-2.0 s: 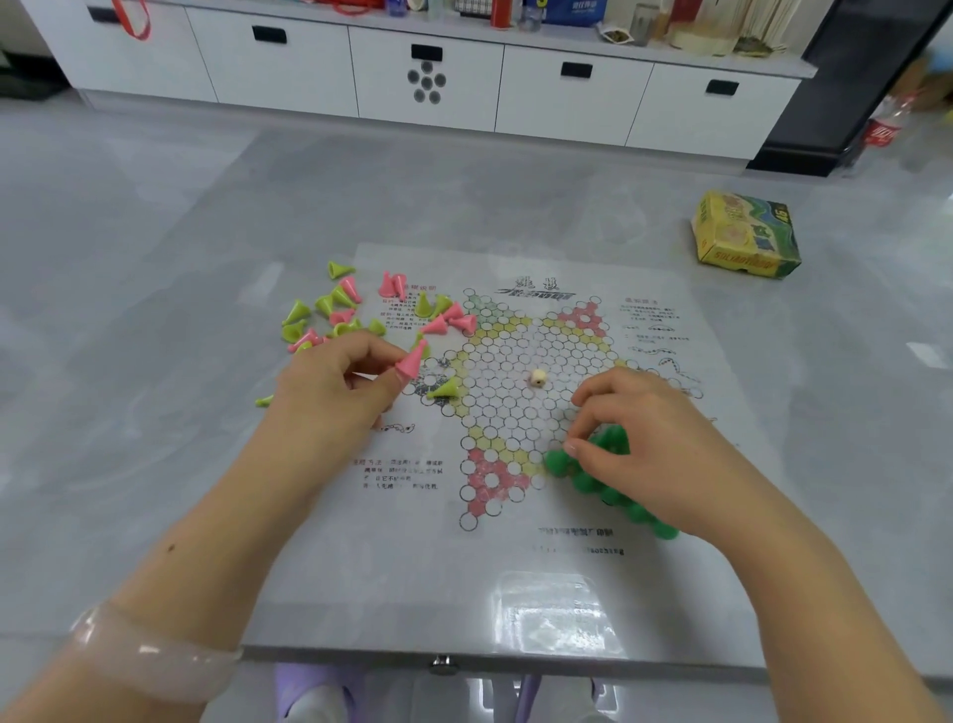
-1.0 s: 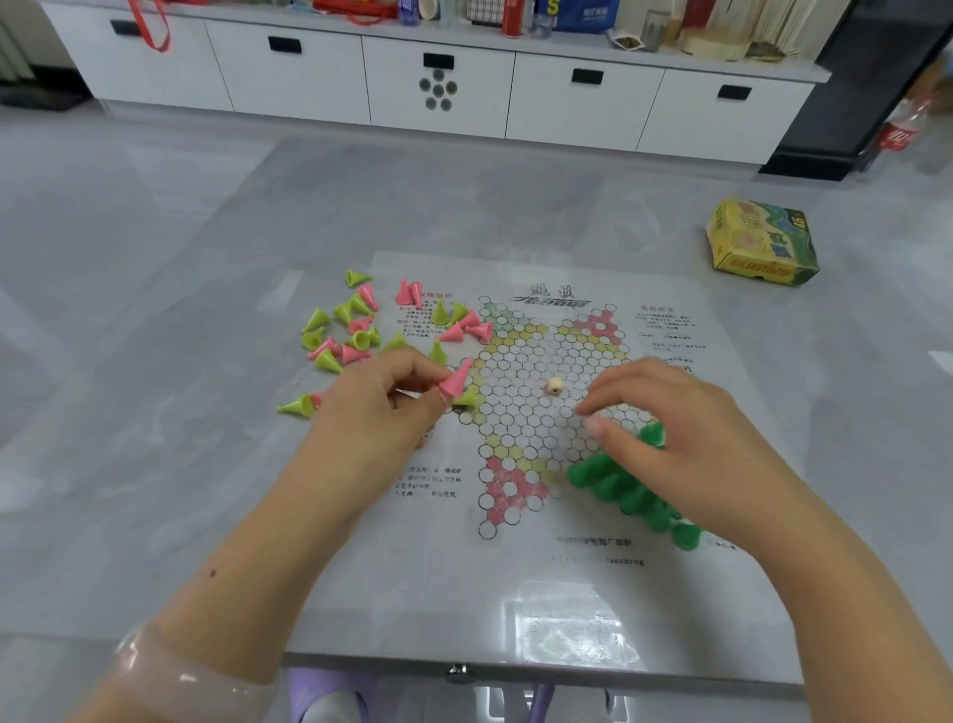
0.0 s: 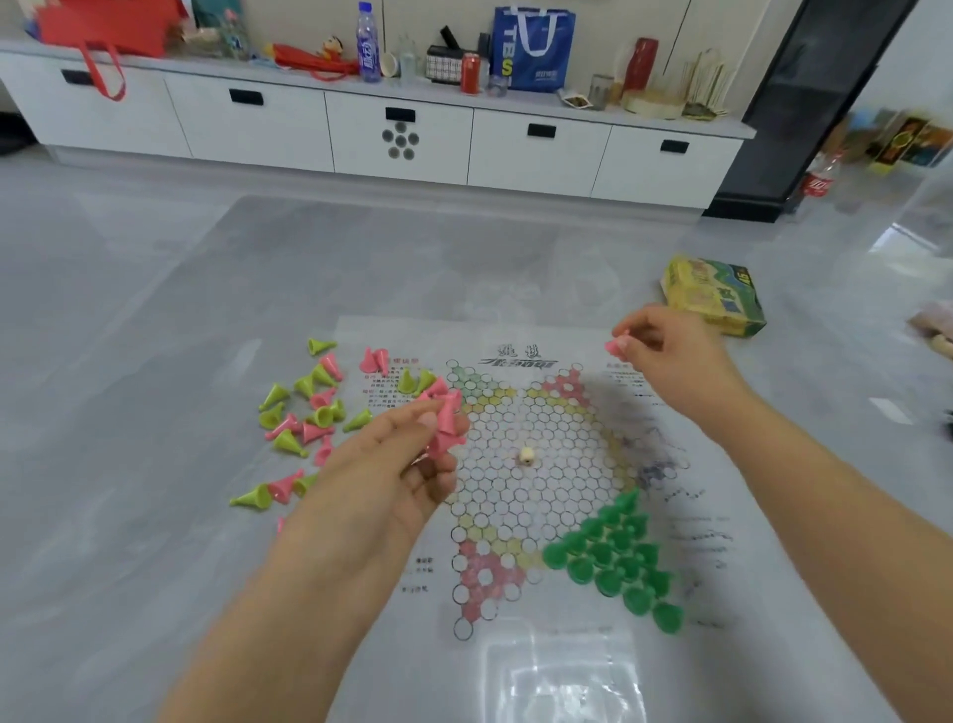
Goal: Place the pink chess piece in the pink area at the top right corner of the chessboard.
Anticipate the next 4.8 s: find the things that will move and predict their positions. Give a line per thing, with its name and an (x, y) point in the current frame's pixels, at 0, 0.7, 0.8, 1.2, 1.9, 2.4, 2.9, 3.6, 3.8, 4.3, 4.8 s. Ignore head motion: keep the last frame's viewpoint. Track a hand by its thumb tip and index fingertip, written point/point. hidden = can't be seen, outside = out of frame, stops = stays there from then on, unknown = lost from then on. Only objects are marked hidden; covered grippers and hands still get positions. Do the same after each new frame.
pink cone chess piece: (614, 347) (575, 367) stops
pink cone chess piece: hidden hidden hidden hidden (298, 528) (298, 528) (298, 528) (298, 528) (298, 502) (237, 420) (575, 339)
left hand: (440, 418)/(464, 398) (440, 406)/(457, 380) (437, 409)/(454, 381) (427, 408)/(448, 384) (200, 406)/(208, 401) (127, 423)/(132, 403) (164, 430)/(178, 408) (162, 446)/(163, 428) (150, 453)/(154, 433) (224, 443)/(239, 418) (375, 448)/(388, 423)
right hand: (611, 337)/(608, 333) (575, 353)/(575, 358) (576, 356)/(577, 349) (454, 384)/(434, 370) (381, 353)/(357, 349) (289, 444)/(279, 414) (302, 430)/(310, 413) (254, 557)/(266, 465) (252, 529)/(279, 477) (203, 435)/(222, 421) (555, 341)/(534, 314)

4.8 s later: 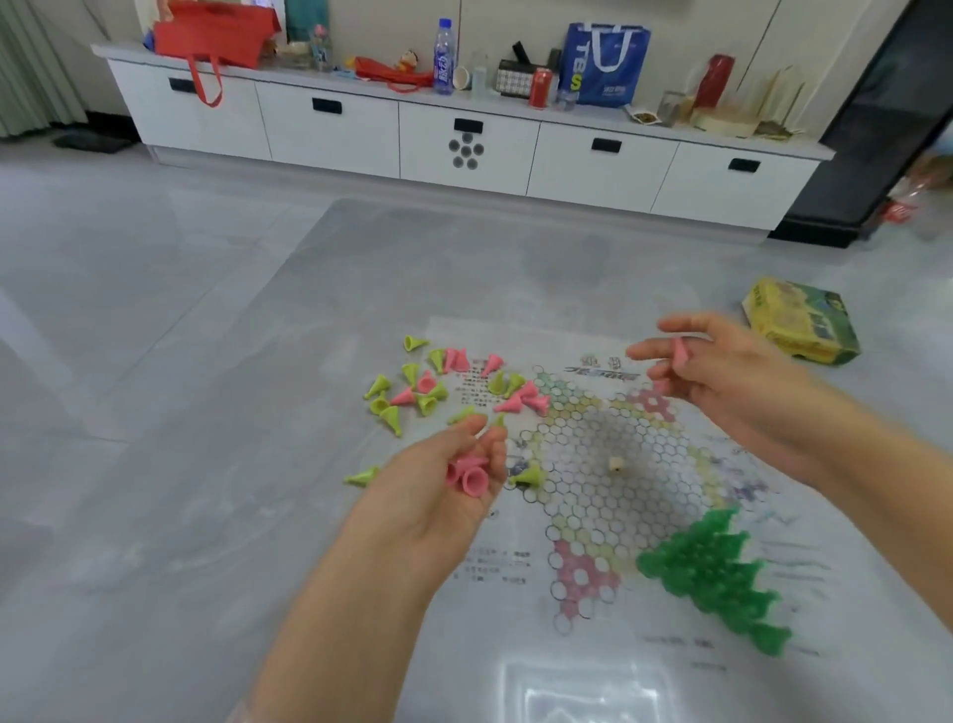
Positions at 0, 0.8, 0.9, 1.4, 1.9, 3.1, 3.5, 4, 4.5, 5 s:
pink cone chess piece: (681, 355) (720, 393) (700, 393) (678, 392) (671, 393) hidden (672, 391) stops
pink cone chess piece: hidden hidden hidden hidden hidden (602, 418) (656, 360) (652, 380) stops
pink cone chess piece: hidden hidden hidden hidden hidden hidden (568, 452) (562, 438) (559, 429) (559, 428)
left hand: (486, 442)/(498, 420) (573, 399)/(593, 393) (576, 398)/(597, 396) (583, 397)/(599, 391) (583, 399)/(601, 396) (604, 398)/(613, 419) (581, 423)/(586, 413) (577, 417)/(577, 411) (572, 442)/(580, 409) (570, 441)/(577, 407)
right hand: (662, 355)/(643, 327) (720, 392)/(716, 380) (706, 389)/(709, 384) (672, 381)/(679, 379) (670, 383)/(671, 382) (607, 399)/(597, 398) (658, 341)/(658, 354) (655, 362)/(654, 370) (656, 369)/(651, 378) (655, 368)/(650, 382)

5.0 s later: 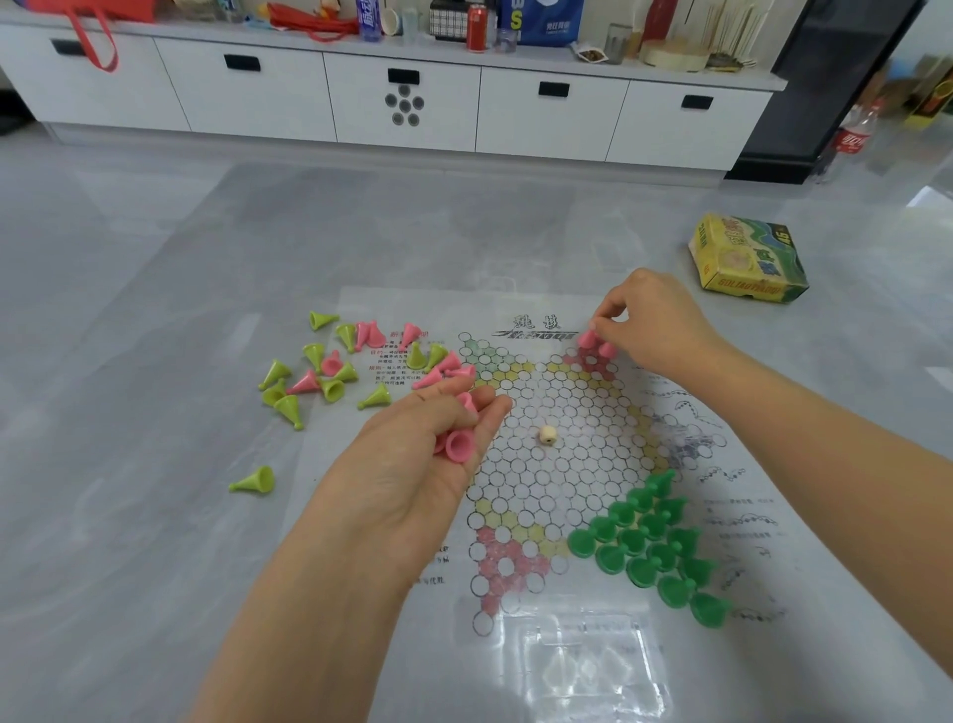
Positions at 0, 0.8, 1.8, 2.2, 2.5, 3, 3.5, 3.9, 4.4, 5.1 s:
pink cone chess piece: (468, 402) (468, 395) (401, 387) (604, 321) (651, 360) (615, 361) stops
pink cone chess piece: hidden hidden hidden hidden hidden (449, 415) (442, 411) (469, 397) (466, 392) (461, 384)
left hand: (482, 416)/(487, 377) (484, 403)/(491, 370) (402, 357)/(422, 380) (433, 400)/(439, 373) (469, 396)/(490, 378) (472, 408)/(493, 392) (462, 399)/(486, 368) (487, 388)/(512, 389) (459, 349)/(502, 399) (458, 349)/(503, 392)
right hand: (590, 323)/(586, 338) (598, 280)/(592, 298) (399, 372)/(397, 373) (616, 303)/(606, 310) (659, 348)/(652, 354) (626, 349)/(612, 358) (620, 349)/(609, 360) (628, 320)/(620, 327) (468, 412)/(449, 389) (457, 390)/(454, 386)

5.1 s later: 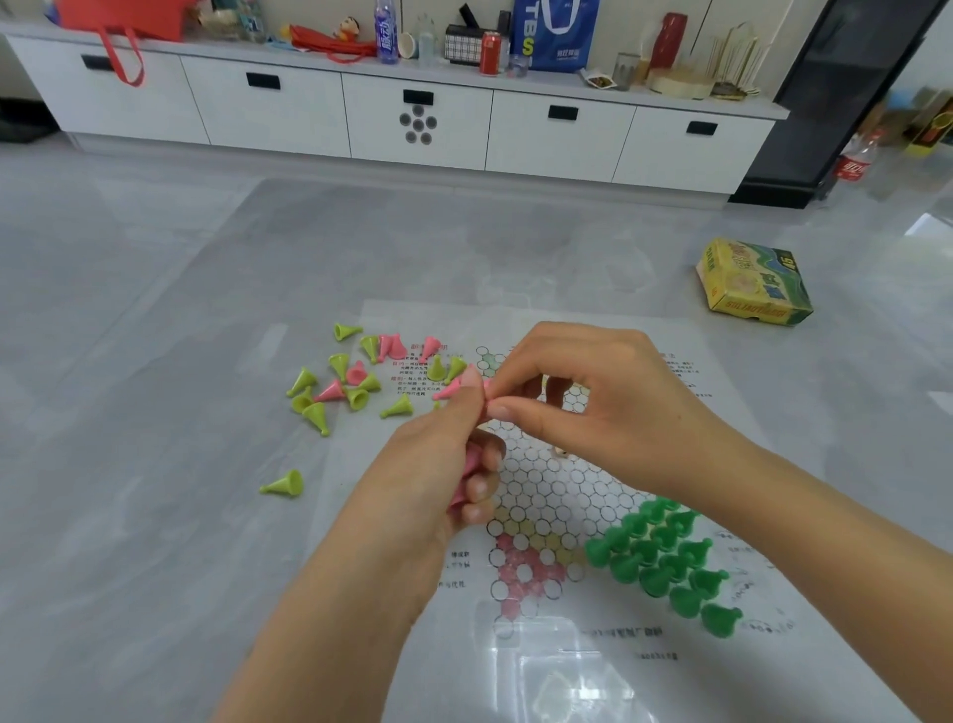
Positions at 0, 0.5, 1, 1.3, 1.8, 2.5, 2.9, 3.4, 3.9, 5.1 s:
pink cone chess piece: (485, 397) (609, 342) (616, 364) (612, 368) (607, 371) hidden hidden (606, 374) stops
pink cone chess piece: hidden hidden hidden (499, 439) (490, 430) (501, 399) (500, 403) (592, 313) (590, 357) (587, 364)
left hand: (485, 363)/(526, 405) (498, 436)/(520, 394) (519, 406)/(519, 388) (490, 419)/(510, 397) (486, 426)/(509, 400) (488, 376)/(513, 408) (489, 378)/(517, 413) (463, 438)/(489, 396) (496, 397)/(499, 405) (501, 397)/(501, 396)
right hand: (486, 402)/(482, 398) (617, 319)/(615, 332) (622, 343)/(618, 357) (621, 345)/(613, 357) (620, 350)/(612, 360) (557, 357)/(538, 360) (502, 388)/(491, 384) (604, 285)/(592, 301) (597, 338)/(590, 347) (595, 349)/(586, 361)

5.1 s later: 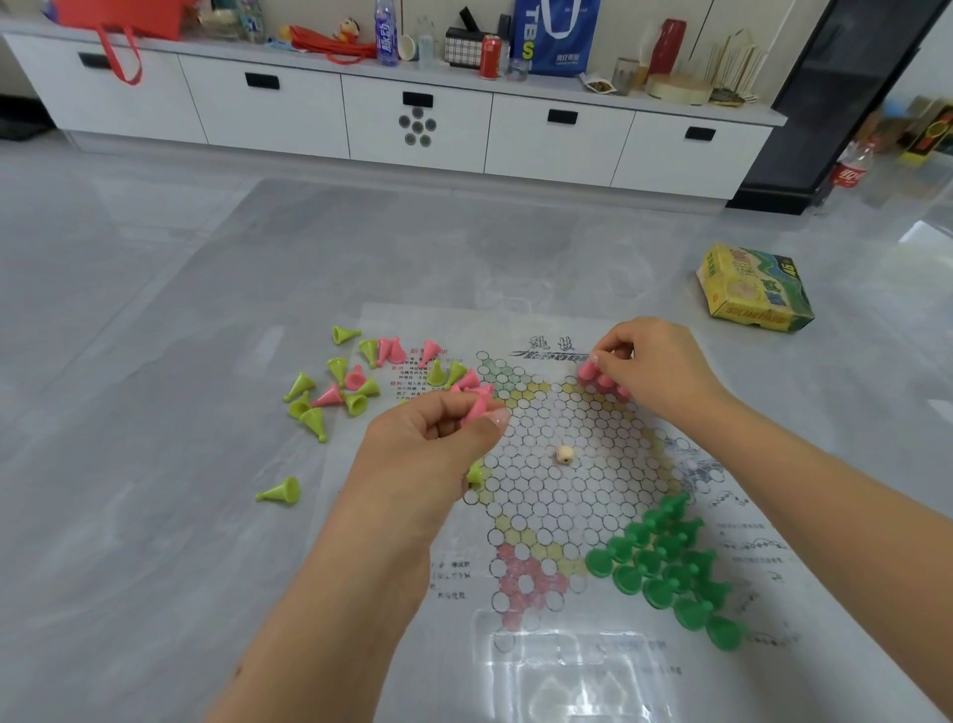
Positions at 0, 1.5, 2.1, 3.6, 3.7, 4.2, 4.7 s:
pink cone chess piece: hidden hidden hidden (473, 506) (483, 506) (548, 501) (695, 403)
pink cone chess piece: hidden hidden hidden (448, 544) (459, 541) (502, 533) (493, 494)
left hand: (504, 404)/(504, 403) (331, 402)/(339, 393) (346, 389)/(383, 381) (464, 452)/(503, 495) (481, 450)/(518, 500) (531, 480)/(548, 492) (515, 440)/(541, 431)
right hand: (597, 354)/(587, 366) (457, 389)/(461, 384) (352, 403)/(323, 376) (464, 514)/(438, 488) (477, 508)/(456, 471) (545, 504)/(538, 489) (697, 397)/(695, 392)

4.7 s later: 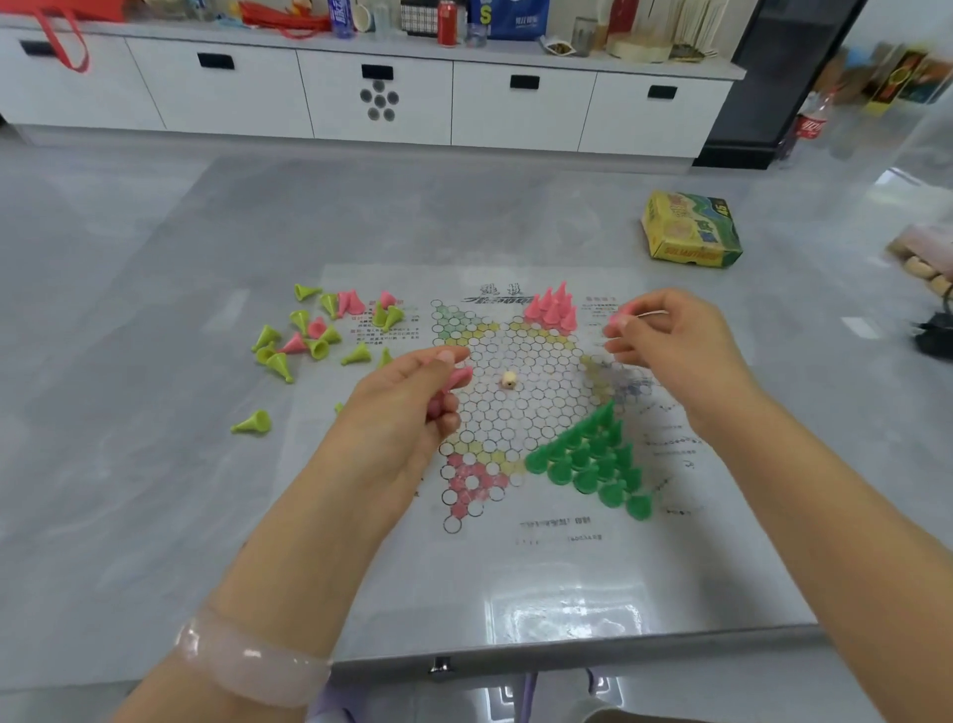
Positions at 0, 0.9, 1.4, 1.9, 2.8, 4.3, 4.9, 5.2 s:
pink cone chess piece: (616, 322) (574, 333) (572, 334) (572, 334) (572, 334) (572, 334) hidden hidden
pink cone chess piece: (459, 377) (469, 356) (474, 347) (481, 352) (558, 322) (555, 326) hidden hidden
pink cone chess piece: (436, 405) hidden hidden (458, 390) (437, 398) (427, 396) hidden hidden
left hand: (452, 358)/(474, 349) (460, 360)/(471, 357) (457, 342)/(477, 351) (468, 347)/(492, 360) (451, 370)/(484, 355) (442, 366)/(471, 349) (451, 363)/(459, 357) (442, 363)/(440, 348)
right hand: (620, 318)/(616, 313) (573, 328)/(575, 323) (578, 304)/(570, 304) (495, 334)/(485, 340) (564, 302)/(560, 314) (569, 278)/(565, 289) (458, 346)/(445, 355) (445, 347)/(439, 353)

